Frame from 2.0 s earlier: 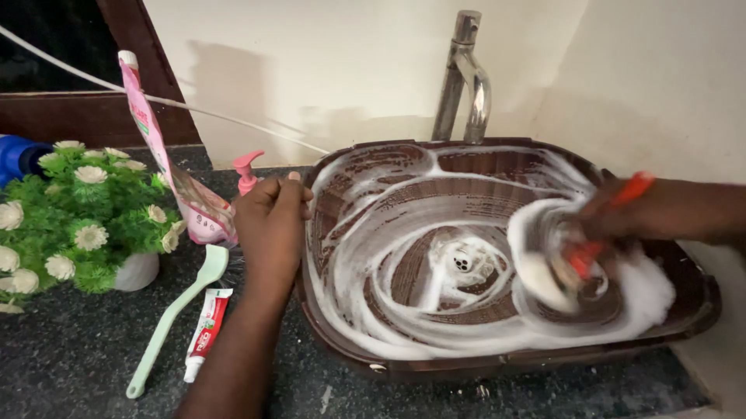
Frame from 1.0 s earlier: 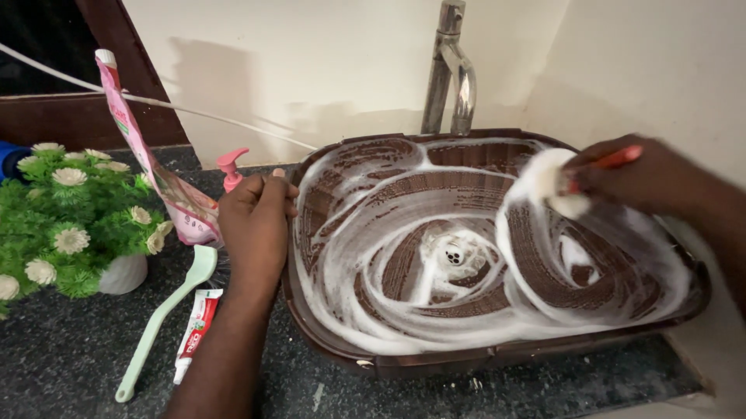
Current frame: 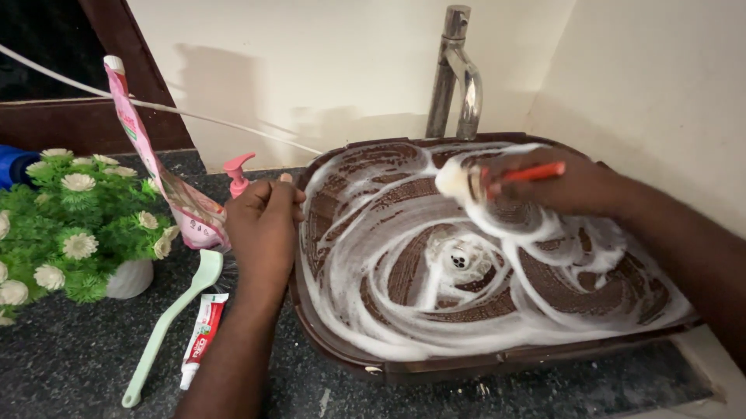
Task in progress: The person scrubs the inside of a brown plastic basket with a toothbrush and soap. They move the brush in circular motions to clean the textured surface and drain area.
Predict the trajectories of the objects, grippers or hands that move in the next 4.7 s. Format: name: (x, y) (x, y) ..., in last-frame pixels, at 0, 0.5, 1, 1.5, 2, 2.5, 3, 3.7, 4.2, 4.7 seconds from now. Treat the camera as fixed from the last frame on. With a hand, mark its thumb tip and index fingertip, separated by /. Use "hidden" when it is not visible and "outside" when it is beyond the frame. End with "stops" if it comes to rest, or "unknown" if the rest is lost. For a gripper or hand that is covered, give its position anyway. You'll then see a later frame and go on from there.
orange-handled scrub brush: (501, 178) (456, 189) (380, 193) (376, 206) (381, 191) (379, 195) (367, 201) (400, 199) (420, 195) (436, 188)
left hand: (287, 179)/(301, 198) (287, 180)/(301, 200) (282, 179)/(298, 196) (283, 181)/(299, 199) (263, 182)/(284, 193) (265, 180)/(287, 193) (270, 182)/(292, 196) stops
right hand: (505, 189)/(489, 186) (458, 201)/(454, 196) (379, 206)/(366, 207) (374, 210)/(355, 212) (373, 204)/(359, 195) (376, 219)/(373, 209) (375, 226)/(360, 213) (409, 236)/(406, 232) (416, 231)/(420, 219) (432, 218)/(433, 212)

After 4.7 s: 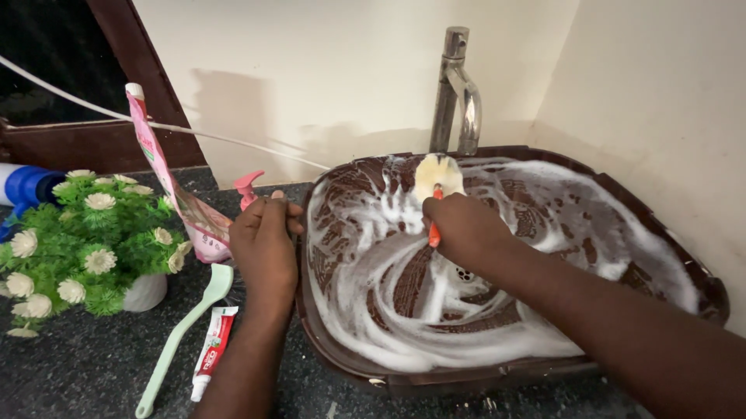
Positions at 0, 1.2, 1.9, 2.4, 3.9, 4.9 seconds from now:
orange-handled scrub brush: (437, 201) (511, 201) (563, 216) (644, 254) (579, 279) (438, 259)
left hand: (278, 198)/(297, 215) (277, 195)/(295, 213) (275, 196)/(294, 211) (277, 195)/(295, 211) (277, 198)/(296, 214) (299, 201)/(309, 219)
right hand: (434, 231)/(435, 225) (530, 234)/(506, 217) (553, 232)/(550, 230) (644, 245)/(644, 262) (556, 275)/(564, 297) (427, 257)/(444, 261)

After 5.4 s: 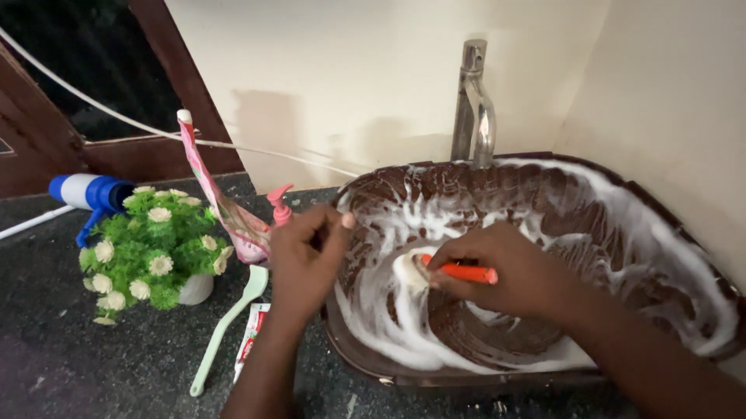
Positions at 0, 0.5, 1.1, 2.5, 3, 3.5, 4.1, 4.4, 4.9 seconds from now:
orange-handled scrub brush: (446, 269) (461, 277) (466, 297) (426, 294) (405, 279) (388, 249) (375, 243) (396, 230) (364, 248)
left hand: (349, 217)/(343, 238) (394, 282)/(384, 272) (392, 283)/(383, 270) (338, 264)/(344, 248) (303, 259)/(308, 255) (298, 258)/(307, 253) (301, 258)/(312, 249) (310, 265)/(309, 241) (315, 270)/(320, 253)
right hand: (435, 286)/(426, 272) (468, 300)/(432, 289) (471, 319)/(457, 304) (414, 325)/(401, 321) (396, 301)/(385, 297) (376, 265)/(367, 256) (381, 258)/(368, 249) (407, 252)/(396, 247) (389, 287)/(352, 261)

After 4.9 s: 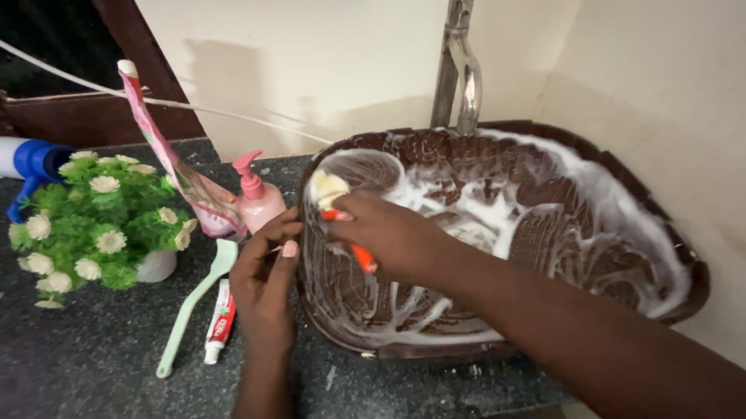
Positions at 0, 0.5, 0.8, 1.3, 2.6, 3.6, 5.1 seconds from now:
orange-handled scrub brush: (344, 222) (508, 178) (445, 163) (522, 170) (636, 153) (387, 243) (368, 214)
left hand: (292, 246)/(297, 228) (300, 257)/(299, 235) (296, 256)/(295, 239) (297, 257)/(300, 241) (300, 272)/(310, 277) (397, 273)/(383, 248) (371, 233)/(376, 218)
right hand: (369, 262)/(332, 236) (481, 188)/(484, 185) (439, 195)/(437, 187) (491, 185)/(492, 180) (631, 159)/(637, 154) (428, 253)/(420, 232) (519, 241)/(528, 240)

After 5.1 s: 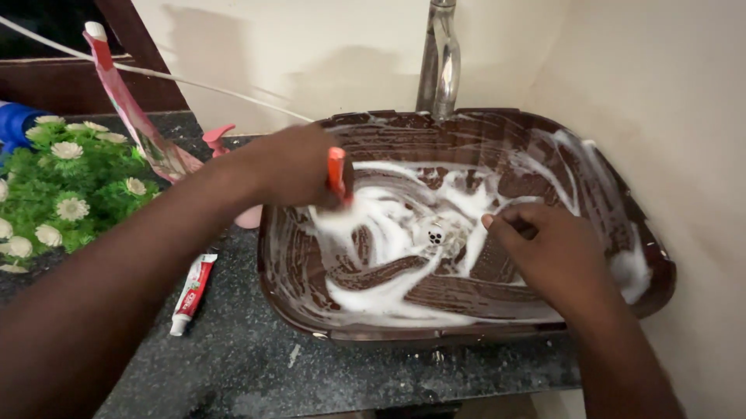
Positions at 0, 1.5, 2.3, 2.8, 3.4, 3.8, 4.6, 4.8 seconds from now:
orange-handled scrub brush: (337, 192) (384, 167) (464, 200) (461, 187) (367, 168) (382, 173) (347, 194) (360, 177)
left hand: (338, 212)/(345, 197) (394, 185)/(388, 181) (460, 222)/(461, 212) (449, 203)/(446, 196) (363, 186)/(363, 178) (380, 186)/(372, 182) (343, 209)/(349, 197) (350, 185)/(361, 179)
right hand: (490, 226)/(500, 226) (473, 233)/(496, 250) (498, 226)/(504, 224) (483, 237)/(499, 235) (477, 240)/(497, 243) (478, 238)/(497, 243) (471, 239)/(490, 245) (471, 238)/(488, 248)

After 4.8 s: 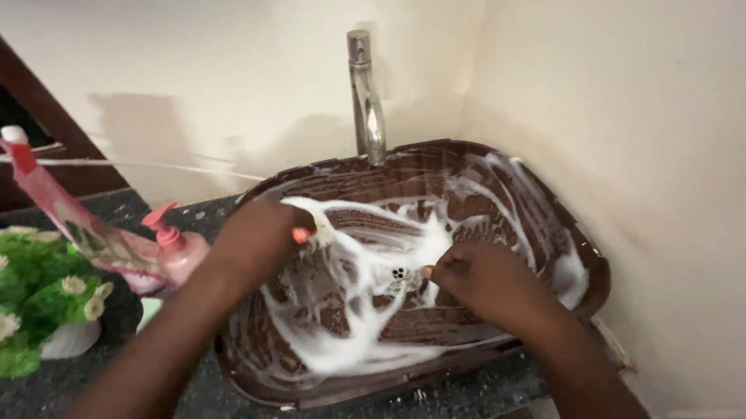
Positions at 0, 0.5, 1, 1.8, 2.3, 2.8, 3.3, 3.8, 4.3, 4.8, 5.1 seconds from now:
orange-handled scrub brush: (310, 232) (323, 218) (335, 236) (351, 256) (303, 268) (273, 257) (261, 252) (355, 259) (330, 203) (413, 214) (396, 210)
left hand: (301, 242)/(312, 233) (311, 223)/(315, 222) (329, 239)/(325, 240) (343, 262)/(340, 248) (314, 280)/(311, 277) (272, 268)/(282, 261) (259, 267)/(274, 252) (351, 265)/(350, 263) (337, 205)/(320, 212) (408, 221)/(417, 202) (399, 220)/(403, 210)

